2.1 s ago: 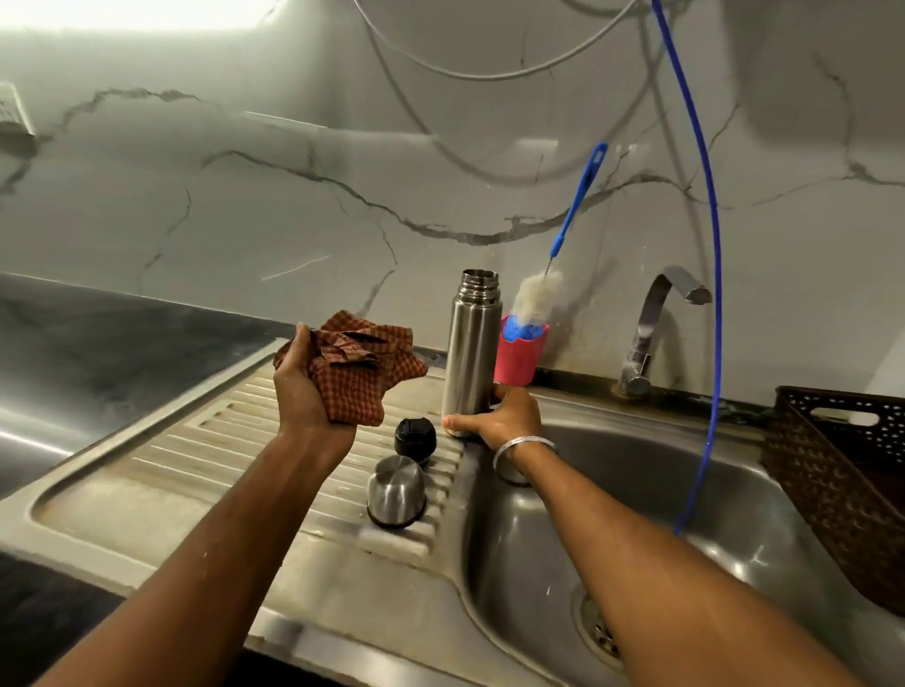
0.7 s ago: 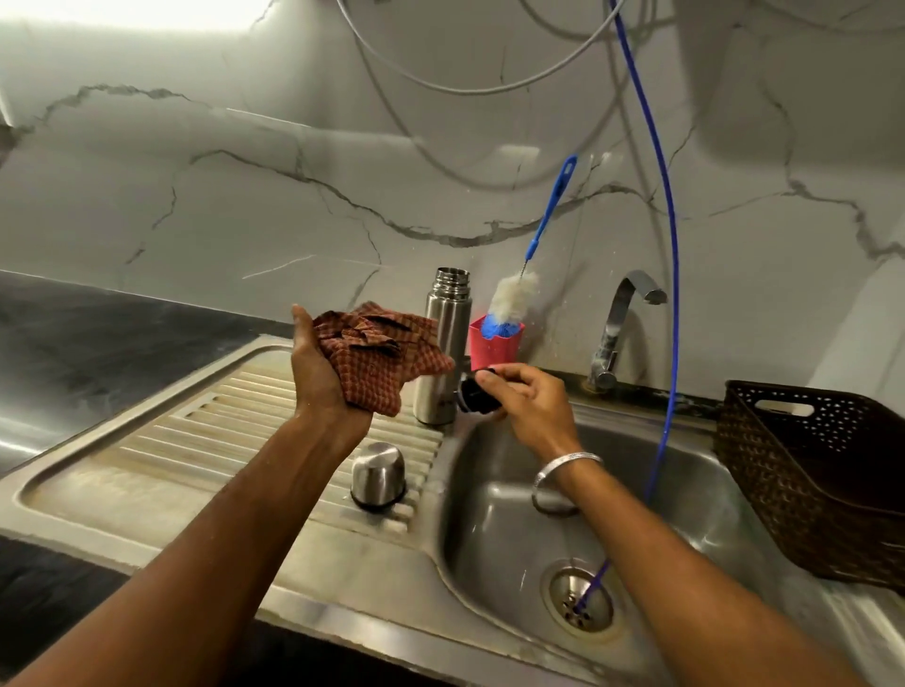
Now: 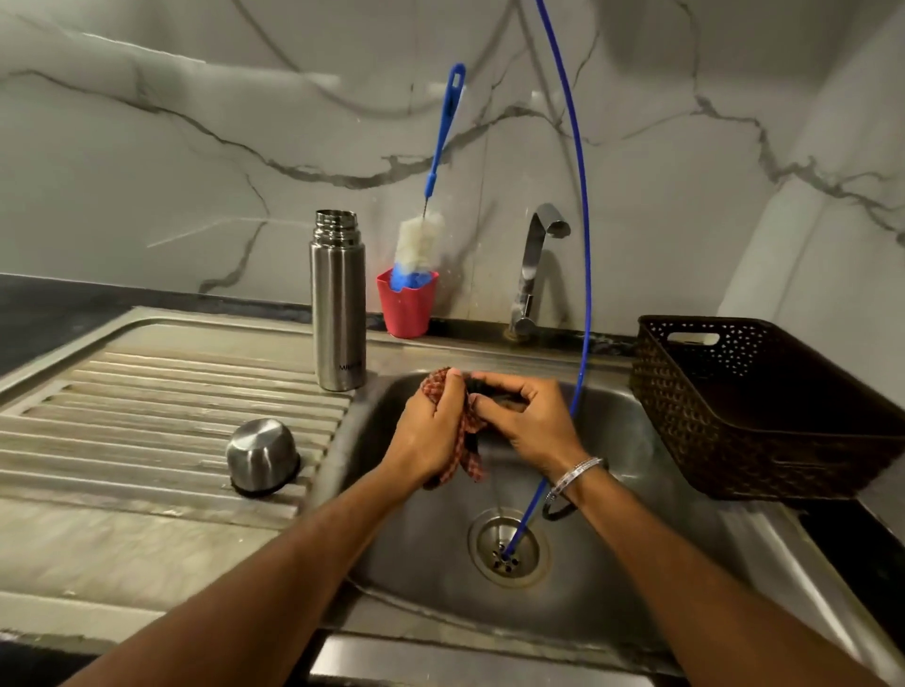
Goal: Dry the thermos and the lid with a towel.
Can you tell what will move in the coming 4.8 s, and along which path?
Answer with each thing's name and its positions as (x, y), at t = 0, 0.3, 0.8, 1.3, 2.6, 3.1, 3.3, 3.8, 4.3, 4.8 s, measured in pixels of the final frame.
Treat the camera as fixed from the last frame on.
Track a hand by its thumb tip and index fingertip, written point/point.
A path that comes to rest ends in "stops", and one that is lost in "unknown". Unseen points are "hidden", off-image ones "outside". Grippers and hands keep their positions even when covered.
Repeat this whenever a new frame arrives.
red checkered towel: (458, 425) (441, 437) (428, 402) (448, 429) (441, 430) (460, 429) (448, 418) (460, 420) (448, 439) (432, 434)
black thermos stopper: (475, 397) (466, 410) (487, 380) (482, 378) (472, 392) (483, 399) (468, 380) (489, 391) (469, 396) (512, 359)
left hand: (460, 366)/(480, 393) (430, 369)/(450, 398) (377, 346)/(432, 366) (441, 362)/(462, 371) (447, 370)/(473, 382) (471, 379)/(475, 382) (452, 359)/(469, 368) (462, 370)/(469, 351) (445, 369)/(469, 374) (419, 377)/(457, 405)
right hand: (474, 402)/(472, 375) (457, 418)/(456, 380) (501, 379)/(501, 357) (479, 395)/(489, 350) (460, 393)/(468, 376) (489, 371)/(473, 394) (484, 368)/(470, 381) (489, 358)/(471, 369) (456, 397)/(460, 382) (496, 382)/(520, 334)

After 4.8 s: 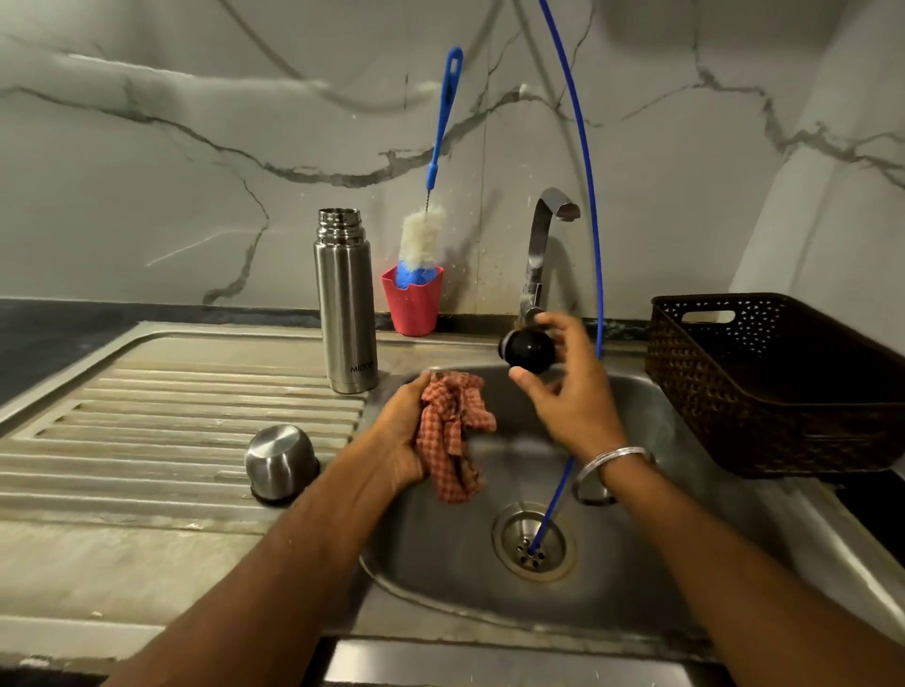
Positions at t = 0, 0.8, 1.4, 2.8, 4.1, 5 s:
red checkered towel: (451, 429) (448, 422) (456, 428) (468, 440) (444, 472) (443, 448)
black thermos stopper: (527, 348) (463, 375) (475, 382) (481, 396) (463, 427) (452, 391)
left hand: (434, 373)/(475, 398) (377, 352)/(473, 370) (435, 346)/(478, 368) (465, 360)/(486, 379) (446, 394)/(466, 425) (419, 344)/(450, 382)
right hand: (514, 372)/(535, 322) (473, 390)/(477, 353) (473, 395)/(471, 358) (484, 375)/(481, 426) (470, 406)/(472, 443) (472, 389)/(457, 410)

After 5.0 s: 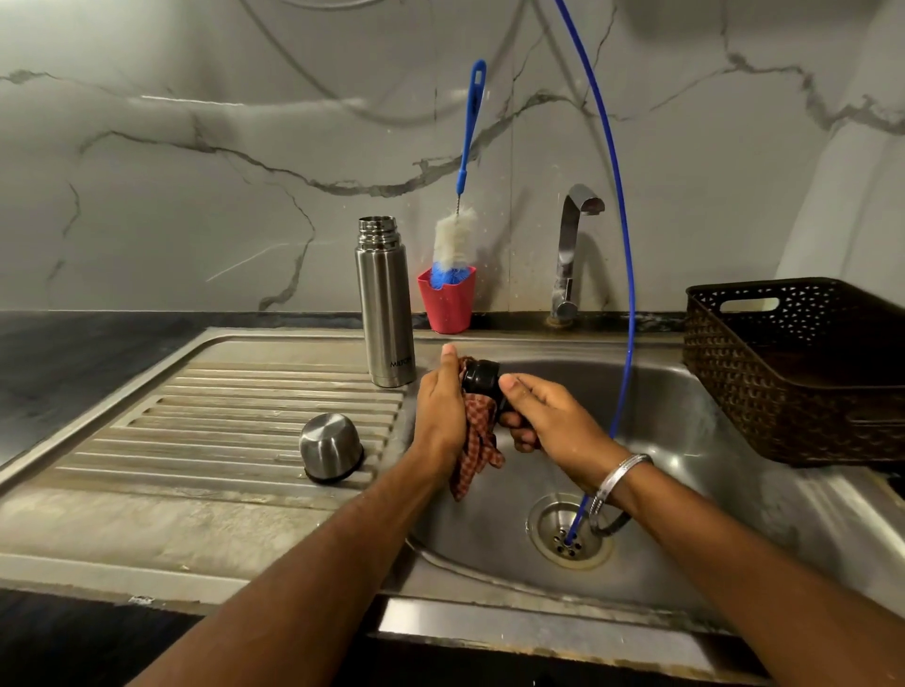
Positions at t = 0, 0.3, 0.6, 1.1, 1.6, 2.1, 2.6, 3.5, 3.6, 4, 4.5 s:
red checkered towel: (477, 435) (475, 442) (490, 456) (477, 421) (482, 424) (418, 359) (334, 367) (288, 357) (292, 353) (321, 351) (326, 351)
black thermos stopper: (484, 381) (497, 385) (512, 397) (507, 376) (535, 372) (546, 341) (419, 369) (359, 396) (355, 403) hidden hidden
steel thermos cup lid: (331, 446) (331, 446) (331, 446) (331, 446) (331, 446) (331, 446) (331, 446) (331, 446) (331, 446) (332, 446) (349, 440)
left hand: (452, 337)/(482, 374) (453, 352)/(486, 393) (491, 358)/(514, 391) (467, 356)/(503, 386) (491, 411)/(490, 401) (419, 341)/(418, 333) (340, 350)/(334, 341) (289, 370)/(294, 340) (291, 366)/(295, 335) (326, 363)/(323, 328) (328, 356)/(325, 321)
right hand: (503, 379)/(489, 399) (511, 373)/(502, 404) (503, 413)/(501, 380) (504, 393)/(509, 380) (533, 385)/(544, 373) (530, 359)/(549, 347) (406, 403)/(415, 333) (346, 423)/(333, 362) (310, 434)/(333, 367) (317, 469)/(337, 400) (325, 472)/(339, 387)

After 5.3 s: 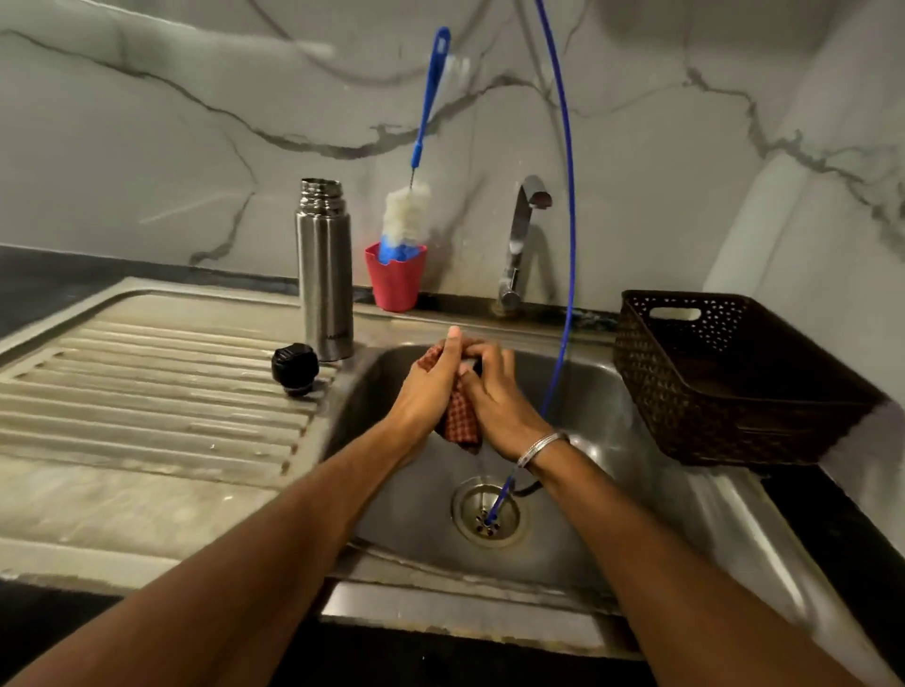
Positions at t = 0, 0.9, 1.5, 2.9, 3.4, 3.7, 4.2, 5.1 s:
red checkered towel: (457, 408) (428, 421) (430, 408) (421, 418) (428, 424) (421, 432) (429, 431) (418, 432)
steel thermos cup lid: (468, 368) (452, 363) (460, 361) (456, 374) (461, 387) (450, 383) (461, 381) (454, 395)
left hand: (464, 327)/(486, 347) (437, 333)/(456, 355) (413, 323)/(444, 357) (428, 317)/(447, 364) (428, 329)/(448, 376) (422, 331)/(447, 375) (420, 329)/(452, 376) (425, 328)/(450, 385)
right hand: (462, 360)/(462, 352) (432, 387)/(431, 407) (484, 350)/(466, 350) (440, 401)/(451, 349) (460, 362)/(445, 396) (439, 413)/(440, 351) (448, 392)/(456, 365) (457, 367)/(436, 414)

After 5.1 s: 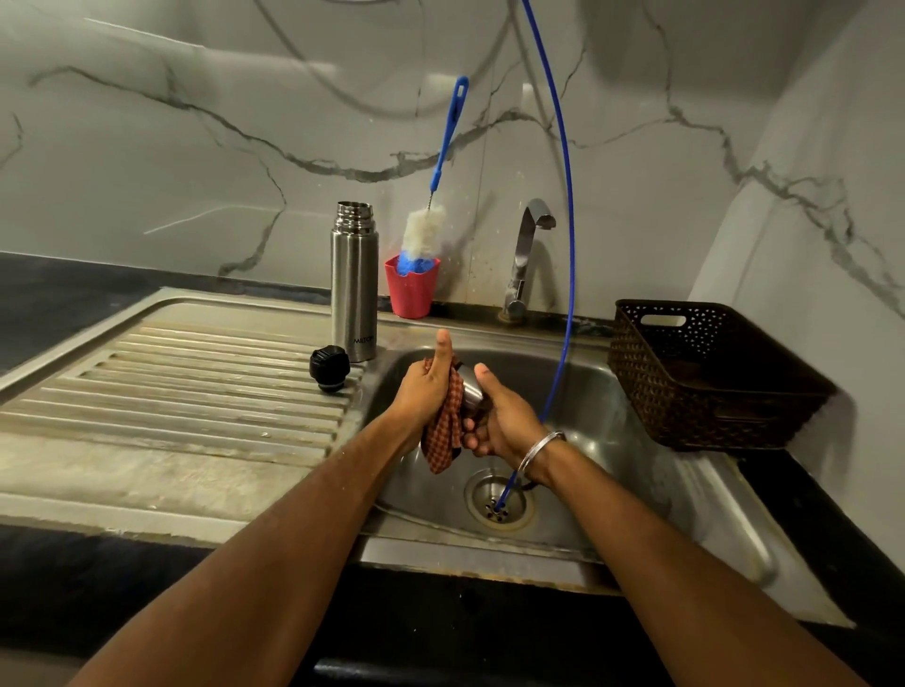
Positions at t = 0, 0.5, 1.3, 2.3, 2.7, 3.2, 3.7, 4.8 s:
red checkered towel: (443, 422) (450, 425) (443, 403) (461, 410) (443, 395) (445, 408) (433, 385) (438, 441)
steel thermos cup lid: (471, 391) (476, 390) (468, 370) (468, 373) (460, 361) (448, 366) (442, 362) (455, 412)
left hand: (449, 331)/(468, 382) (449, 334)/(469, 380) (422, 322)/(455, 356) (413, 351)/(463, 372) (380, 344)/(448, 355) (403, 343)/(425, 371) (380, 325)/(433, 348) (440, 325)/(454, 389)
right hand: (475, 365)/(456, 407) (474, 361)/(458, 403) (453, 393)/(471, 349) (483, 349)/(463, 369) (463, 378)/(474, 382) (465, 400)/(454, 390) (449, 406)/(433, 383) (457, 416)/(453, 422)

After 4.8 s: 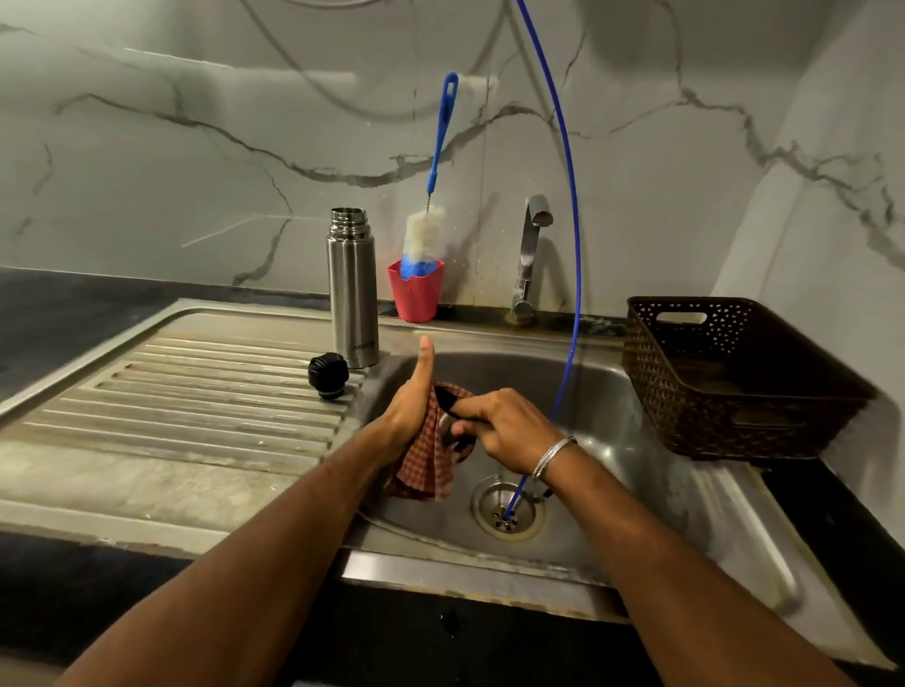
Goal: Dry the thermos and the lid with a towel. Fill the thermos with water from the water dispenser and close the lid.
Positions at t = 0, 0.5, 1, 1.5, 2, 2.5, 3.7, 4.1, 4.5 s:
steel thermos bottle: (352, 289) (352, 289) (352, 289) (352, 289) (352, 289) (352, 289) (352, 289) (350, 281) (429, 208)
red checkered towel: (427, 450) (452, 437) (439, 442) (341, 419) (204, 381) (288, 339) (723, 362) stops
steel thermos cup lid: (451, 419) (445, 379) (447, 378) (399, 374) (317, 410) (302, 417) stops
left hand: (431, 331)/(453, 395) (405, 344)/(443, 380) (399, 336)/(447, 383) (327, 385)/(338, 365) (217, 348)/(235, 328) (315, 294)/(324, 271) (460, 230)/(464, 213) (333, 234)/(347, 241) (399, 138)/(426, 147)
right hand: (453, 424)/(449, 430) (456, 404)/(445, 411) (462, 381)/(447, 386) (386, 403)/(408, 355) (292, 441)/(318, 396) (323, 394)/(354, 336) (503, 253)/(505, 229) (334, 279)/(364, 232) (427, 148)/(449, 122)

